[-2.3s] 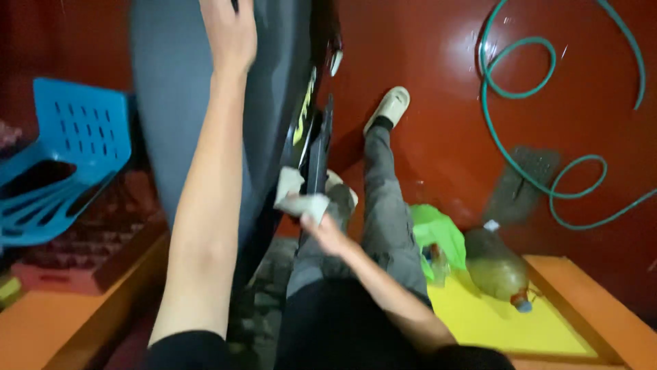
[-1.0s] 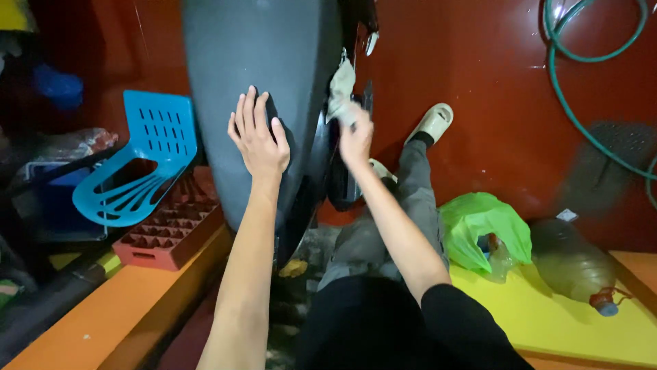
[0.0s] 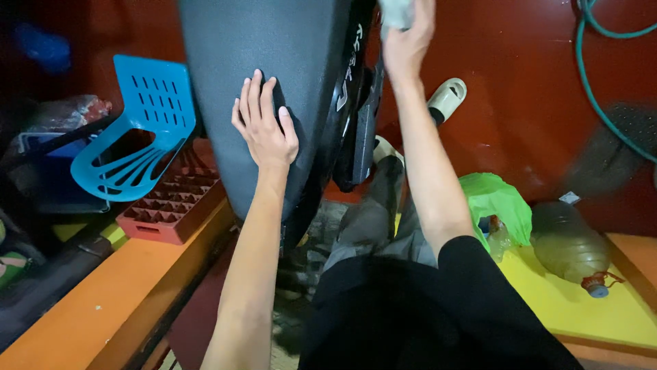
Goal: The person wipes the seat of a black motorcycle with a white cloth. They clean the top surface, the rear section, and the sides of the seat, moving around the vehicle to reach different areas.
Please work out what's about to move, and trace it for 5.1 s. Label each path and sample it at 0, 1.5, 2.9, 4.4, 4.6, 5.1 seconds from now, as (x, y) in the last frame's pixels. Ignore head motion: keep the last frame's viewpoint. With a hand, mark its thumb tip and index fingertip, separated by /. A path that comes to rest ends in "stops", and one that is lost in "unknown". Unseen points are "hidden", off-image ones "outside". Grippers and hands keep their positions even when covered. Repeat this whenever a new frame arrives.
white cloth: (396, 13) (330, 168) (458, 121) (437, 226) (428, 219) (405, 205)
left hand: (284, 110)/(273, 79) (285, 110)/(272, 79) (287, 108)/(277, 81) (416, 196)/(427, 186) (404, 209)/(407, 194) (360, 195)/(359, 180)
right hand: (386, 10)/outside (332, 202)/(324, 181) (473, 125)/(483, 111) (467, 237)/(463, 237) (462, 233)/(448, 225) (461, 212)/(456, 202)

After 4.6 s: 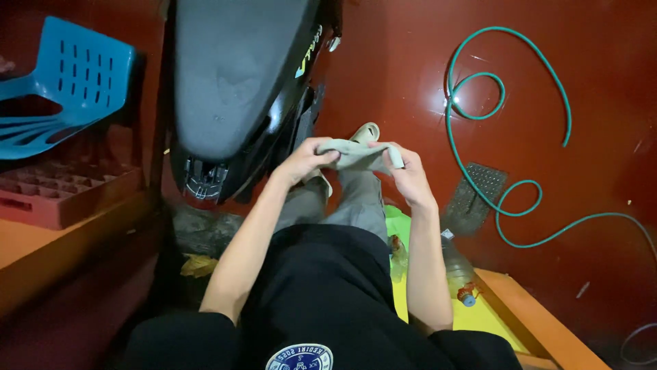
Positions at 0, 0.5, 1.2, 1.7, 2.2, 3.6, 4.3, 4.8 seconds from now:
white cloth: (358, 155) (344, 134) (344, 151) (387, 157) (379, 134) (323, 189) (345, 165) (398, 58)
left hand: (339, 156)/(342, 146) (310, 125)/(309, 116) (353, 188)/(346, 159) (360, 189)/(362, 173) (350, 143)/(338, 141) (316, 206)/(320, 211) (356, 191)/(355, 170) (251, 19)/outside
right hand: (383, 149)/(373, 149) (383, 135)/(380, 130) (353, 172)/(394, 126) (417, 140)/(412, 131) (420, 135)/(417, 124) (329, 212)/(318, 196) (326, 178)/(349, 159) (410, 58)/(409, 59)

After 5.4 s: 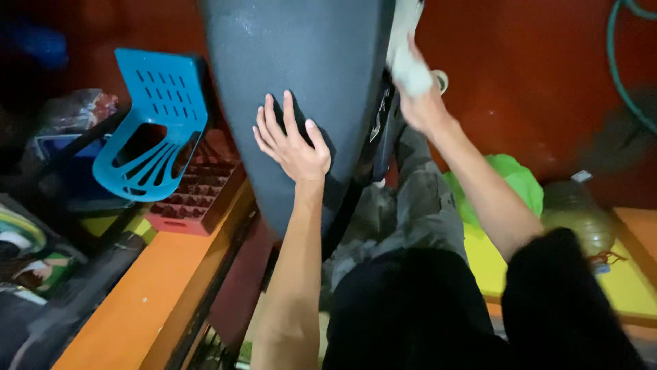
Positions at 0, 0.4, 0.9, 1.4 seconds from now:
white cloth: (408, 51) (361, 221) (417, 73) (391, 156)
left hand: (310, 121)/(288, 94) (313, 122)/(290, 94) (317, 129)/(298, 103) (319, 131)/(297, 104)
right hand: (399, 67)/(402, 37) (360, 236)/(361, 221) (408, 91)/(411, 76) (381, 172)/(386, 151)

